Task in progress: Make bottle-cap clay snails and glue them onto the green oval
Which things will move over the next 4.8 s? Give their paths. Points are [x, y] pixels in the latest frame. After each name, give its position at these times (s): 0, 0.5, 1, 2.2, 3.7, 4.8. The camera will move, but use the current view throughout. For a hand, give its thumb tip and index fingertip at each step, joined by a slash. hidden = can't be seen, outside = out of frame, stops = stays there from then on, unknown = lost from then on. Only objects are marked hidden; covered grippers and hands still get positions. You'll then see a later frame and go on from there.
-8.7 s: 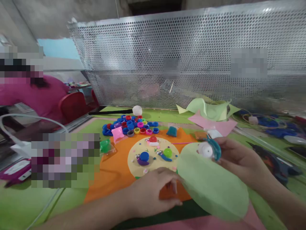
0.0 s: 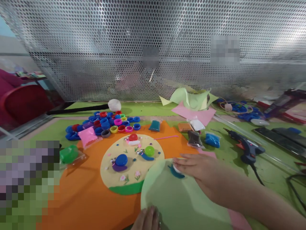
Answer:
light green paper oval: hidden [187, 199] [185, 199] [165, 210] [169, 213] [209, 200]
teal clay snail with white cap: [176, 170] [182, 172] [182, 169] [169, 189] [169, 192] [196, 171]
right hand: [197, 173]/[173, 164] [188, 159]/[185, 164] [186, 155]/[186, 161] [172, 171]/[168, 173] [169, 194]/[166, 180] [193, 167]/[192, 163]

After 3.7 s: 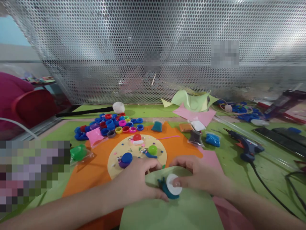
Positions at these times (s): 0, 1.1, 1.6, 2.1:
light green paper oval: [172, 204] [208, 193] [211, 189] [214, 190]
teal clay snail with white cap: [172, 186] [197, 167] [202, 155] [202, 159]
left hand: [170, 203]/[158, 180] [167, 197]/[165, 178] [163, 198]/[162, 183] [156, 187]/[161, 182]
right hand: [172, 187]/[169, 175] [194, 164]/[193, 161] [199, 152]/[197, 150] [199, 154]/[197, 153]

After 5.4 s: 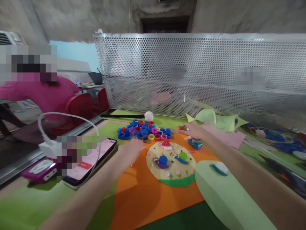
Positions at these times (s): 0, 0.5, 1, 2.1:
pink clay packet: [136, 143] [136, 143] [142, 137] hidden
orange clay packet: [181, 128] [174, 135] [174, 135] hidden
left hand: [142, 152]/[141, 147] [141, 153]/[140, 148] [145, 147]/[144, 142] [193, 138]/[192, 133]
right hand: [183, 130]/[185, 127] [178, 130]/[178, 126] unknown

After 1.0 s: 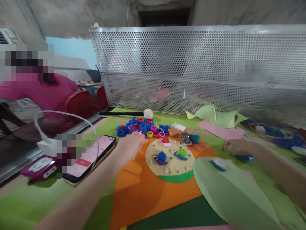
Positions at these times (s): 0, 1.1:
left hand: [144, 143]/[143, 140] [192, 135]/[192, 130]

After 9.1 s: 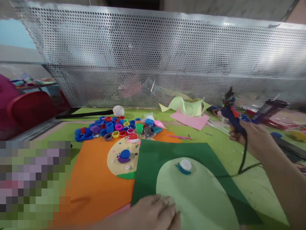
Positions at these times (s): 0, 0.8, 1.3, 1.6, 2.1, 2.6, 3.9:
light green paper oval: [195, 195] [193, 194] [153, 137] [155, 136] [145, 128] [147, 130] [148, 135]
teal clay snail with white cap: [185, 167] [185, 167] [155, 129] [155, 128] [148, 122] stops
dark blue hot glue gun: [232, 115] [226, 121] [215, 134] [204, 167] [198, 177] [189, 169] [205, 152]
left hand: [170, 211]/[178, 207] [160, 205]/[168, 216] [139, 146]/[143, 145] [137, 143]/[142, 141] [131, 135]/[135, 132] [132, 138]/[136, 134] [139, 147]/[139, 134]
right hand: [236, 120]/[230, 127] [222, 125]/[220, 123] [214, 146]/[209, 143] [211, 180]/[201, 173] [204, 189]/[195, 180] [188, 179]/[188, 175] [201, 160]/[203, 159]

